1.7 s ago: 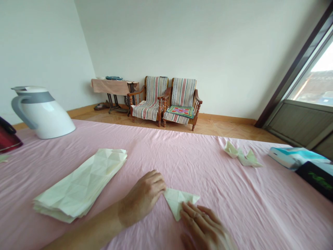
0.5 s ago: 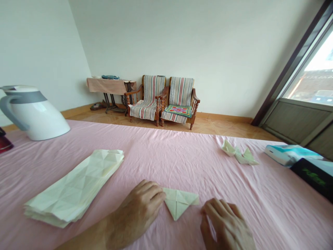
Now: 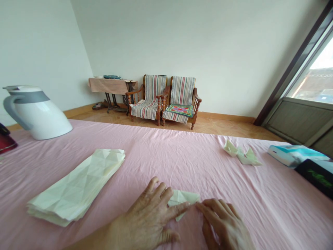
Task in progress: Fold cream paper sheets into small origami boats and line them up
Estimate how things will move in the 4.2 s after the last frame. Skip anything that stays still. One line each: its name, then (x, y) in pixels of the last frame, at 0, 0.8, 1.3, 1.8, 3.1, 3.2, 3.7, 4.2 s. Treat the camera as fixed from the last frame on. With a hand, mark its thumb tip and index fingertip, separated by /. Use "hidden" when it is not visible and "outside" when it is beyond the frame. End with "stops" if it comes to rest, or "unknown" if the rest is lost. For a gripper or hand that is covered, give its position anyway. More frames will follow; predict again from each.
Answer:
cream folded origami paper: (181, 201) (178, 202) (178, 202) (179, 203) (179, 182) (180, 183) (178, 184) (178, 184)
left hand: (185, 242)/(195, 200) (170, 192)/(173, 195) (163, 192)/(165, 191) (168, 191)/(172, 196) (176, 174)/(176, 168) (180, 181)/(178, 172) stops
right hand: (209, 219)/(196, 212) (198, 202)/(190, 205) (198, 201)/(192, 199) (196, 202)/(193, 208) (186, 203)/(188, 215) (186, 204)/(188, 216) (186, 205)/(186, 218) (179, 206)/(186, 214)

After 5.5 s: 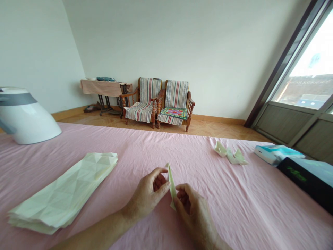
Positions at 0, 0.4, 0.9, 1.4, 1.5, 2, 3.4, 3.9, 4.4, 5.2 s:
cream folded origami paper: (172, 186) (171, 189) (176, 198) (175, 200) (176, 200) (175, 198) (174, 201) (176, 200) (173, 200) (173, 199)
left hand: (171, 182)/(170, 173) (167, 189)/(172, 175) (163, 197)/(174, 182) (162, 198)/(179, 198) (167, 199)/(179, 203) (172, 206)/(174, 209) (168, 214)/(174, 215) (160, 215)/(174, 208) (163, 217)/(178, 188) (162, 217)/(179, 210)
right hand: (176, 196)/(173, 197) (177, 197)/(177, 199) (186, 195)/(181, 195) (187, 201)/(178, 200) (188, 201)/(178, 201) (184, 207)/(177, 212) (183, 204)/(172, 192) (186, 201)/(177, 194) (185, 202)/(174, 191) (179, 217)/(178, 192)

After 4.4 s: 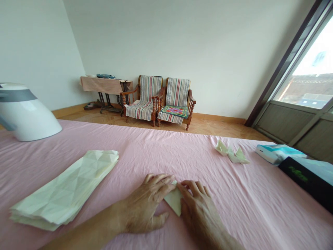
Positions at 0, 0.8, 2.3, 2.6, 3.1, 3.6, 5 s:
left hand: (164, 215)/(179, 186) (164, 215)/(180, 208) (161, 200)/(165, 200) (163, 197)/(168, 194) (166, 193)/(175, 193) (165, 197)/(175, 196) (163, 207)/(160, 208)
right hand: (186, 200)/(175, 189) (180, 215)/(179, 190) (185, 197)/(181, 199) (184, 190)/(184, 197) (181, 187)/(185, 196) (181, 187)/(184, 194) (182, 206)/(183, 195)

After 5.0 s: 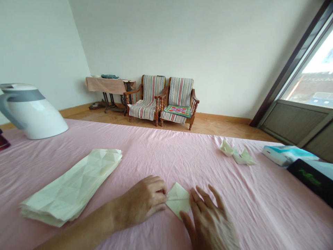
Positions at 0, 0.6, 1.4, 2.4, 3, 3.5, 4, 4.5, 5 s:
left hand: (166, 207)/(163, 208) (165, 207)/(167, 201) (167, 195)/(172, 202) (166, 195)/(170, 204) (173, 210)/(171, 218) (171, 209)/(170, 215) (171, 204)/(164, 209) (166, 202)/(167, 204) (173, 204)/(184, 204)
right hand: (186, 207)/(186, 195) (178, 216)/(177, 198) (187, 203)/(180, 205) (192, 199)/(187, 196) (192, 201)/(186, 205) (188, 208)/(182, 211) (186, 200)/(189, 208) (187, 199)/(190, 207) (184, 199)/(189, 207)

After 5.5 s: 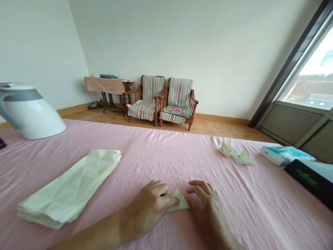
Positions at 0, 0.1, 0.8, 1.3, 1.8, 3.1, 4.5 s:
cream folded origami paper: (179, 201) (179, 201) (178, 201) (178, 200) (177, 200) (176, 197) (178, 190)
left hand: (173, 205)/(180, 206) (173, 204)/(180, 204) (171, 207)/(180, 202) (171, 206)/(169, 201) (169, 214)/(171, 202) (172, 202)/(173, 197) (181, 201)/(182, 188)
right hand: (190, 196)/(186, 196) (192, 201)/(184, 197) (187, 217)/(185, 214) (190, 204)/(190, 211) (189, 205)/(188, 206) (186, 201)/(183, 208) (178, 203)/(178, 190)

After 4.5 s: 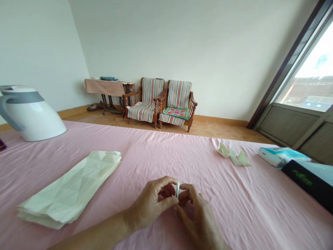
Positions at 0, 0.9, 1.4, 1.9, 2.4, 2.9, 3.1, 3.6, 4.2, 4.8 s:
cream folded origami paper: (177, 190) (176, 187) (175, 193) (175, 193) (175, 195) (174, 198) (174, 199) (174, 200) (175, 197) (175, 198)
left hand: (180, 201)/(181, 189) (180, 196)/(177, 189) (178, 197)/(176, 187) (177, 200)/(176, 188) (172, 196)/(174, 189) (163, 199)/(173, 197) (164, 199)/(178, 197) (173, 201)/(178, 207) (165, 211)/(173, 224) (163, 215)/(178, 221)
right hand: (177, 203)/(177, 191) (177, 206)/(174, 196) (180, 188)/(178, 191) (178, 192)/(179, 190) (181, 197)/(177, 190) (184, 203)/(177, 197) (185, 204)/(175, 196) (184, 208)/(172, 198) (184, 222)/(170, 221) (185, 201)/(178, 195)

